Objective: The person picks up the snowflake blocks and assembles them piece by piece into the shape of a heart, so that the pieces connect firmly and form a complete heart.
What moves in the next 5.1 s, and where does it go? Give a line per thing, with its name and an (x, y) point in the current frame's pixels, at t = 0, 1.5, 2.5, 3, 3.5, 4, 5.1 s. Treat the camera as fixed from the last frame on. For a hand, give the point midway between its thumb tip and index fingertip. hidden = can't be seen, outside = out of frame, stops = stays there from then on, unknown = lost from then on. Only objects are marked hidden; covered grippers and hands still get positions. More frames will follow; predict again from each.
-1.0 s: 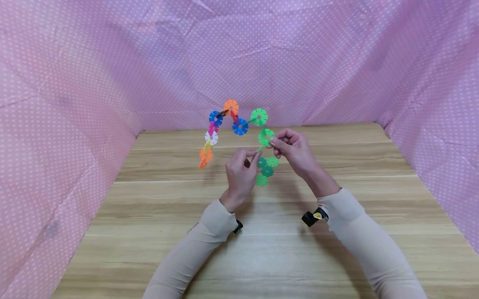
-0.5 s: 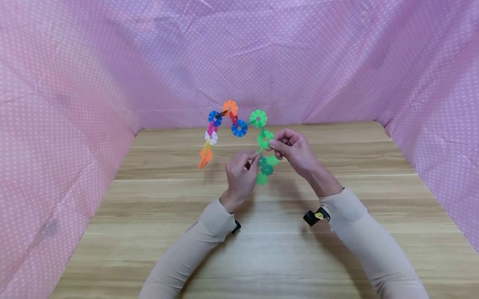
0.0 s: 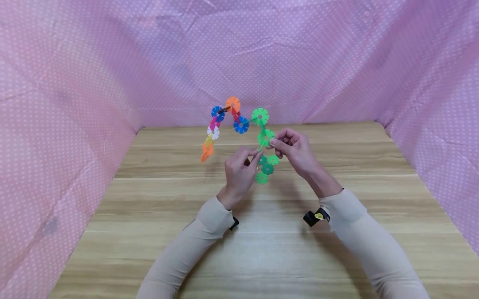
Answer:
multicolored snowflake block chain: (241, 125) (245, 128) (249, 128) (251, 126) (251, 124) (255, 123) (250, 125)
light green snowflake block: (260, 149) (269, 148) (270, 148) stops
light green snowflake block: (261, 178) (262, 178) (263, 178) (262, 166) (259, 157) (266, 160) (266, 156)
left hand: (261, 153) (263, 177) (261, 179) (258, 169) (256, 159) (262, 160) (261, 158)
right hand: (271, 142) (278, 140) (280, 140) (282, 139) (283, 139) (287, 138) (282, 141)

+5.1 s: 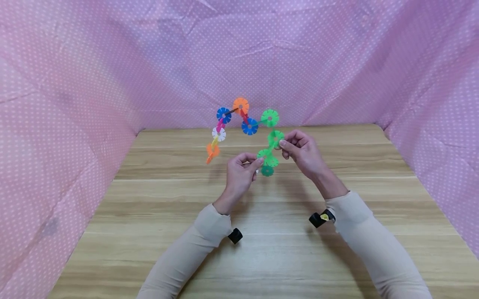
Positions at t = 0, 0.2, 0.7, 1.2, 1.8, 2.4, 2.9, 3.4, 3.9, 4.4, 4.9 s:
multicolored snowflake block chain: (250, 126) (250, 128) (251, 124) (253, 120) (249, 124) (250, 124) (252, 124) (253, 125) (256, 122) stops
light green snowflake block: (265, 157) (266, 158) (266, 155) (269, 152) (266, 156) (266, 156) (268, 156) (269, 156) (270, 153) stops
right hand: (281, 142) (280, 144) (283, 140) (286, 135) (283, 139) (282, 139) (284, 139) (285, 139) (287, 137) stops

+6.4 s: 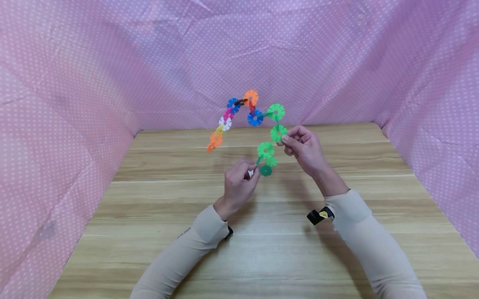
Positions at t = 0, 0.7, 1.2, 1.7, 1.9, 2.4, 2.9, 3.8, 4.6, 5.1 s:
multicolored snowflake block chain: (255, 118) (253, 117) (251, 115) (255, 112) (255, 114) (260, 111) (257, 112) (261, 112) stops
light green snowflake block: (272, 143) (271, 141) (271, 137) (275, 137) (276, 137) (282, 134) (281, 134) (284, 133) stops
light green snowflake block: (266, 151) (265, 149) (265, 146) (268, 146) (270, 146) (276, 143) (275, 144) (279, 143) stops
dark green snowflake block: (258, 161) (258, 159) (260, 156) (263, 154) (266, 154) (270, 153) (269, 154) (274, 153) stops
left hand: (256, 168) (254, 165) (256, 163) (259, 161) (262, 161) (266, 162) (267, 165) (264, 172) (260, 166) (259, 166)
right hand: (283, 138) (283, 136) (278, 139) (272, 149) (274, 148) (279, 145) (279, 147) (282, 146) stops

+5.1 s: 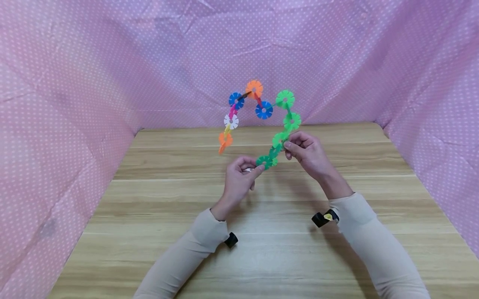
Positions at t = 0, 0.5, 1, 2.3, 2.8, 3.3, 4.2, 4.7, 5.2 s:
dark green snowflake block: (264, 163) (264, 160) (265, 160) (270, 159) (272, 163) (274, 164) (274, 162) (275, 159) (272, 156)
light green snowflake block: (273, 162) (273, 162) (273, 162) hidden hidden (270, 159) (269, 158) (265, 164) (263, 166)
left hand: (260, 166) (261, 165) (261, 164) (266, 163) (268, 156) (268, 159) (268, 158) (263, 166) (261, 171)

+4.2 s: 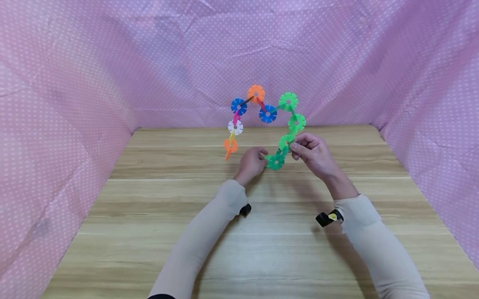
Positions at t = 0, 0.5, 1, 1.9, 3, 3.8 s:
light green snowflake block: (268, 159) (264, 165) (263, 166) (268, 165) stops
left hand: (267, 159) (262, 167) (261, 172) (265, 171) (254, 172) (270, 156)

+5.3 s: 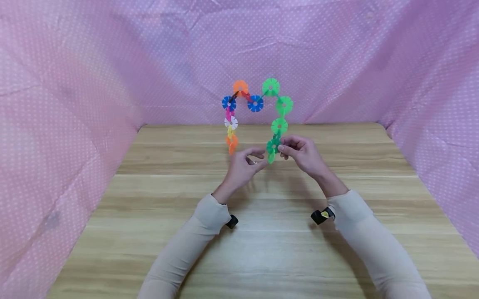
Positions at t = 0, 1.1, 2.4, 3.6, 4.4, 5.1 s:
multicolored snowflake block chain: (255, 104) (254, 97) (263, 95) (275, 92) (274, 94) (269, 93)
light green snowflake block: (281, 116) (282, 110) (288, 109) (296, 110) (294, 113) (291, 109)
light green snowflake block: (279, 126) (279, 121) (285, 119) (290, 119) (288, 122) (286, 119)
dark green snowflake block: (276, 138) (276, 133) (281, 131) stops
dark green snowflake block: (273, 147) (273, 143) (277, 140) stops
white snowflake block: (254, 164) (256, 167) (263, 168) (265, 155) stops
left hand: (266, 157) (255, 170) (257, 168) (263, 162) stops
right hand: (278, 147) (276, 142) (281, 140) stops

